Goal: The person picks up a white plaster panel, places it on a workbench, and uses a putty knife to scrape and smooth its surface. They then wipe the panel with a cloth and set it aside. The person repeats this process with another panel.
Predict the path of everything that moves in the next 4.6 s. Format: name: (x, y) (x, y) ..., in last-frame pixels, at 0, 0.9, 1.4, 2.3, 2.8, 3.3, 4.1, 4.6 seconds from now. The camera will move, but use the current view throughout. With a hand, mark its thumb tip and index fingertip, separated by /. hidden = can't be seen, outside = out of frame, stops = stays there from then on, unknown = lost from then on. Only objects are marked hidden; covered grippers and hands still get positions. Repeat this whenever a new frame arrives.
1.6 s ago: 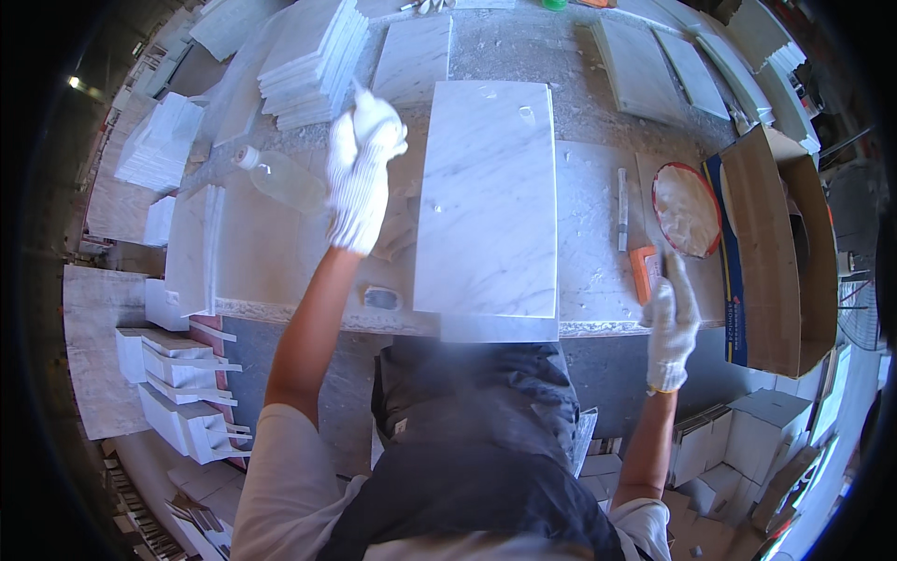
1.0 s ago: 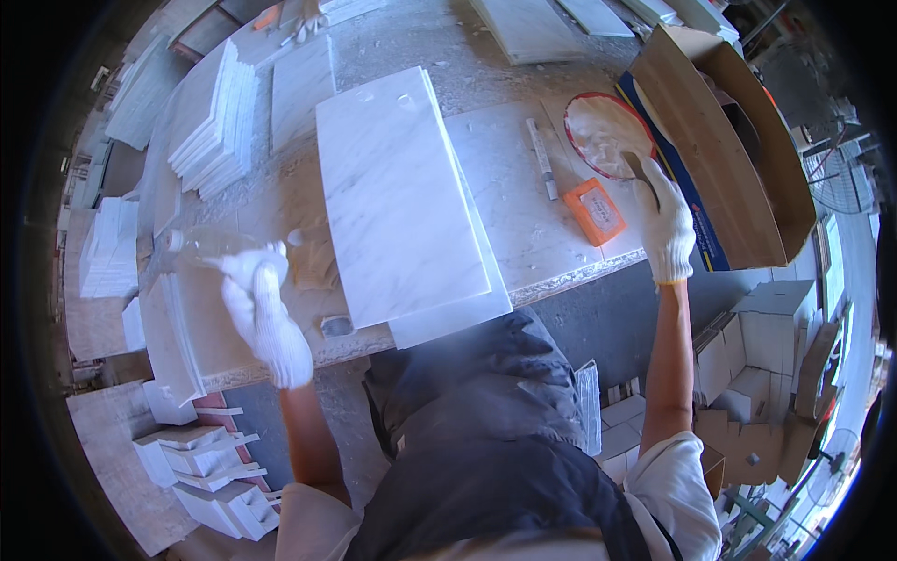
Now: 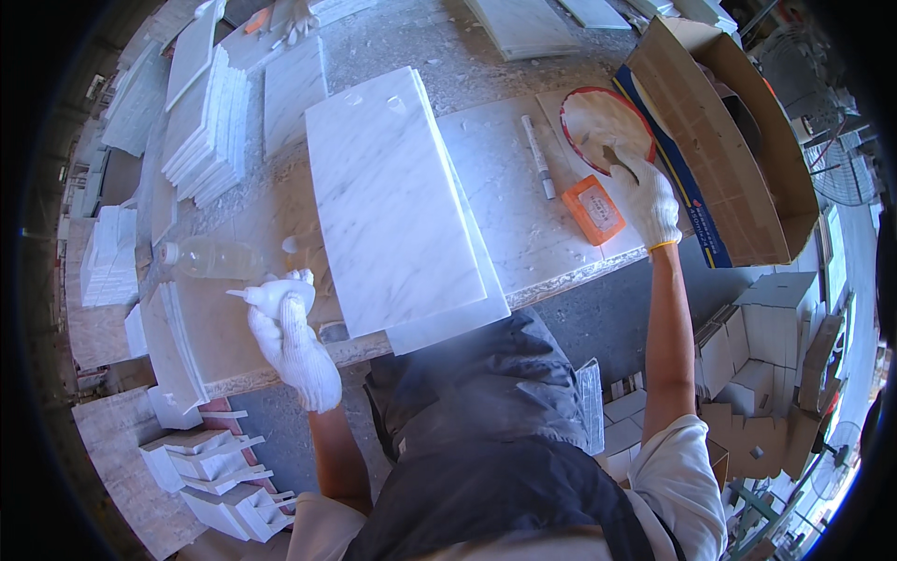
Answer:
small white glue bottle: (278, 296) (289, 302) (291, 319) (290, 319) (296, 303) (304, 237) (313, 226) (315, 224)
flat metal scraper blade: (615, 158) (420, 184) (358, 200) (366, 227) (360, 224) (350, 286) stops
left hand: (288, 301)/(271, 280) (304, 304)/(288, 289) (305, 320)/(292, 310) (308, 323)/(290, 309) (310, 307)/(290, 286) (309, 253)/(290, 219) (305, 242)/(302, 209) (305, 241)/(303, 208)
right hand: (618, 169)/(621, 157) (439, 195)/(428, 166) (383, 223)/(361, 187) (387, 253)/(368, 219) (384, 252)/(364, 218) (396, 321)/(361, 287) stops

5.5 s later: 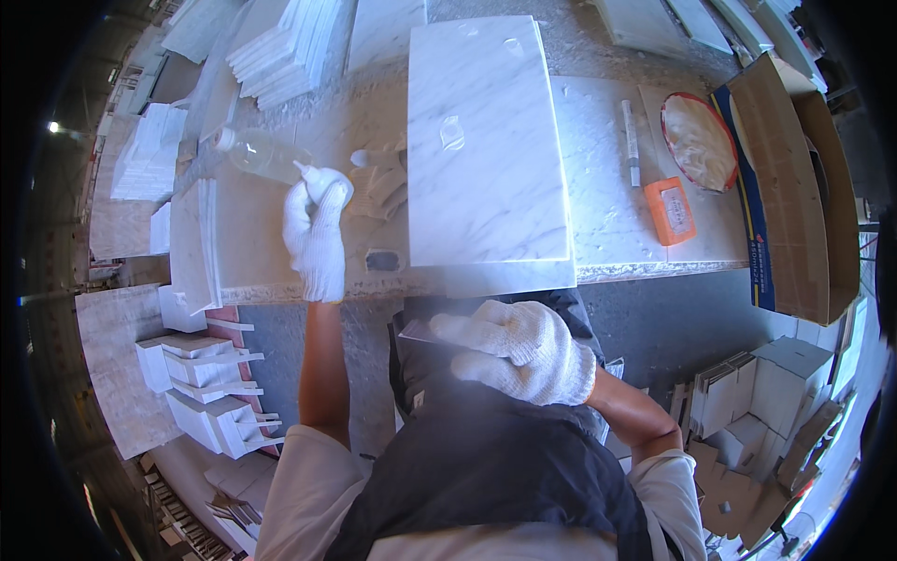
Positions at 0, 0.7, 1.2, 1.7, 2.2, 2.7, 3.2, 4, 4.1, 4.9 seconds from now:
small white glue bottle: (324, 184) (335, 195) (339, 200) (341, 198) (347, 195) (351, 193) (349, 203) (352, 204) (352, 202) (429, 156)
flat metal scraper blade: (422, 332) (490, 317) (641, 231) (713, 183) (705, 179) (713, 181) (570, 162) (542, 159) (539, 157) (551, 180)
left hand: (338, 187)/(327, 177) (354, 198)/(347, 188) (362, 205)/(339, 186) (365, 204)/(337, 179) (370, 201)/(341, 176) (374, 200)/(349, 173) (371, 211)/(345, 184) (380, 212)/(354, 184) (379, 211)/(352, 182) (436, 180)/(421, 134)
right hand: (460, 367)/(440, 324) (513, 351)/(507, 307) (647, 268)/(654, 232) (716, 205)/(718, 190) (705, 188)/(708, 179) (711, 188)/(717, 173) (581, 184)/(583, 147) (562, 196)/(560, 160) (560, 194)/(558, 157) (572, 218)/(566, 179)

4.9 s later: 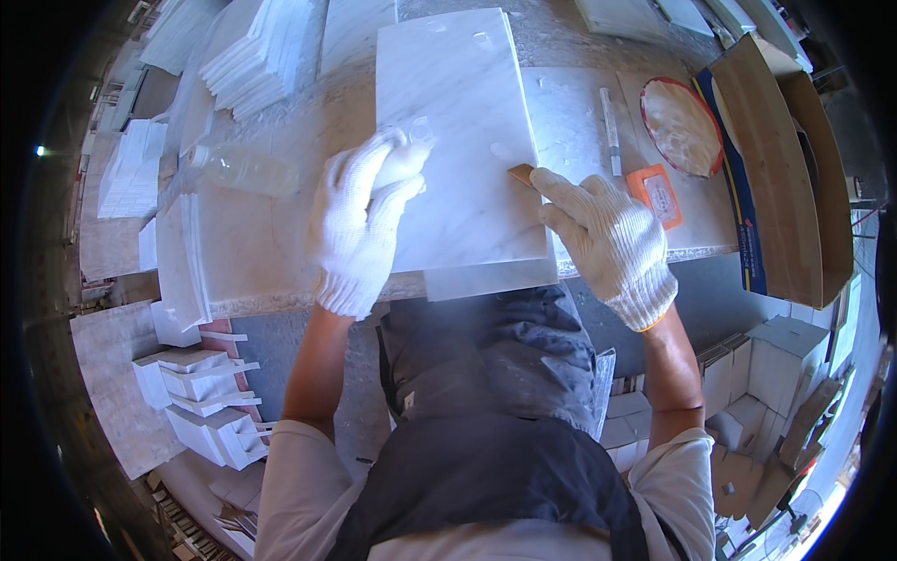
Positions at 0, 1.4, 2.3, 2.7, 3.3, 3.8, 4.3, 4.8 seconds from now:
small white glue bottle: (399, 160) (435, 150) (436, 148) (436, 149) (294, 234) (302, 250) hidden hidden
flat metal scraper blade: (526, 177) (511, 231) (511, 229) (511, 229) (598, 200) (584, 205) (612, 200) (627, 186)
left hand: (408, 184)/(389, 138) (422, 162)/(443, 126) (422, 162)/(444, 125) (424, 160)/(439, 125) (307, 229)/(296, 226) (318, 238)/(291, 231) (332, 212)/(323, 187) (457, 35)/(421, 7)
right hand: (549, 214)/(542, 175) (524, 271)/(527, 232) (523, 269)/(529, 231) (524, 270)/(530, 232) (600, 244)/(610, 198) (582, 246)/(569, 218) (603, 225)/(588, 220) (628, 217)/(610, 218)

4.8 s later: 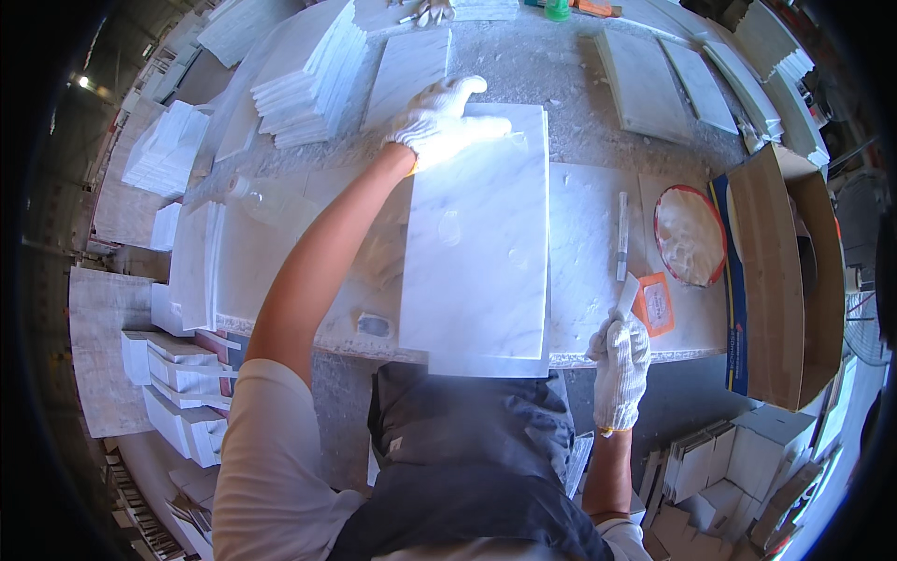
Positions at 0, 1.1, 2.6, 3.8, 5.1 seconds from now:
flat metal scraper blade: (626, 295) (506, 130) (494, 120) (515, 107) (523, 117)
left hand: (499, 125)/(470, 86) (456, 89)/(446, 100) (463, 86)/(460, 97) (460, 89)/(459, 98) (465, 96)/(444, 96)
right hand: (621, 324)/(606, 321) (514, 165)/(526, 127) (481, 138)/(499, 125) (516, 136)/(520, 116) (545, 131)/(541, 110)

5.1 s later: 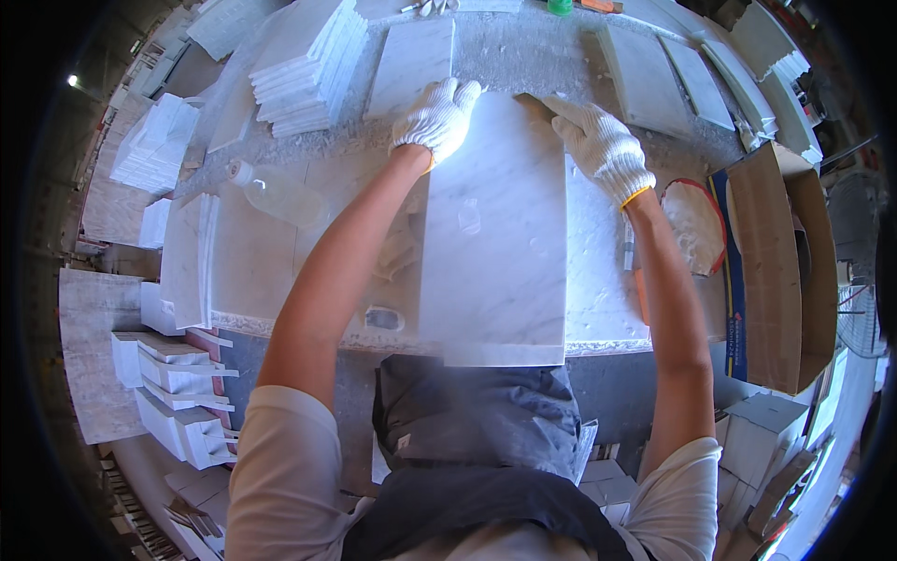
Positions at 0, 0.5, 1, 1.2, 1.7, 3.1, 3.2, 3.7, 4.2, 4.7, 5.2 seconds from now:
flat metal scraper blade: (535, 108) (529, 112) (528, 115) (532, 126) (531, 129) (569, 214) (556, 238) (537, 233) (526, 264) (544, 212) (477, 213)
left hand: (478, 85)/(453, 84) (480, 85)/(448, 83) (480, 87)/(450, 83) (482, 85)/(451, 83) (476, 83)/(470, 86) (449, 170)/(430, 142) (436, 216)/(416, 181) (458, 275)/(417, 229) (454, 272)/(422, 229) stops
right hand: (558, 122)/(553, 102) (551, 126)/(545, 104) (550, 133)/(543, 108) (555, 146)/(549, 122) (553, 151)/(544, 128) (589, 246)/(590, 207) (576, 266)/(580, 227) (558, 261)/(554, 220) (558, 288)/(544, 252) (559, 248)/(556, 210) (487, 252)/(478, 207)

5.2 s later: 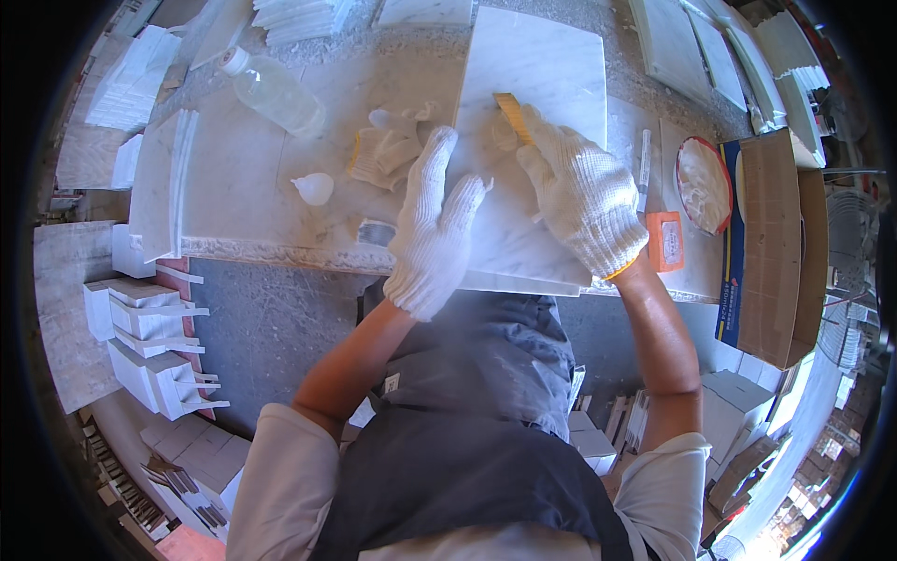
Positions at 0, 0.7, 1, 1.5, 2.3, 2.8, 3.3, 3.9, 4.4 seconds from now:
flat metal scraper blade: (514, 118) (521, 128) (516, 123) (574, 100) (614, 228) (626, 235) (631, 227) (616, 200) (616, 198)
left hand: (477, 187)/(445, 137) (480, 189)/(448, 138) (478, 186)/(447, 138) (471, 180)/(443, 138) (497, 154)/(446, 82) (570, 217)/(598, 164) (587, 222)/(618, 167) (588, 179)/(611, 126) (581, 249)/(610, 181)
right hand: (520, 160)/(515, 112) (524, 167)/(518, 124) (521, 164)/(511, 119) (592, 145)/(597, 94) (604, 263)/(618, 237) (613, 266)/(633, 242) (618, 255)/(639, 230) (599, 222)/(625, 202) (597, 222)/(628, 201)

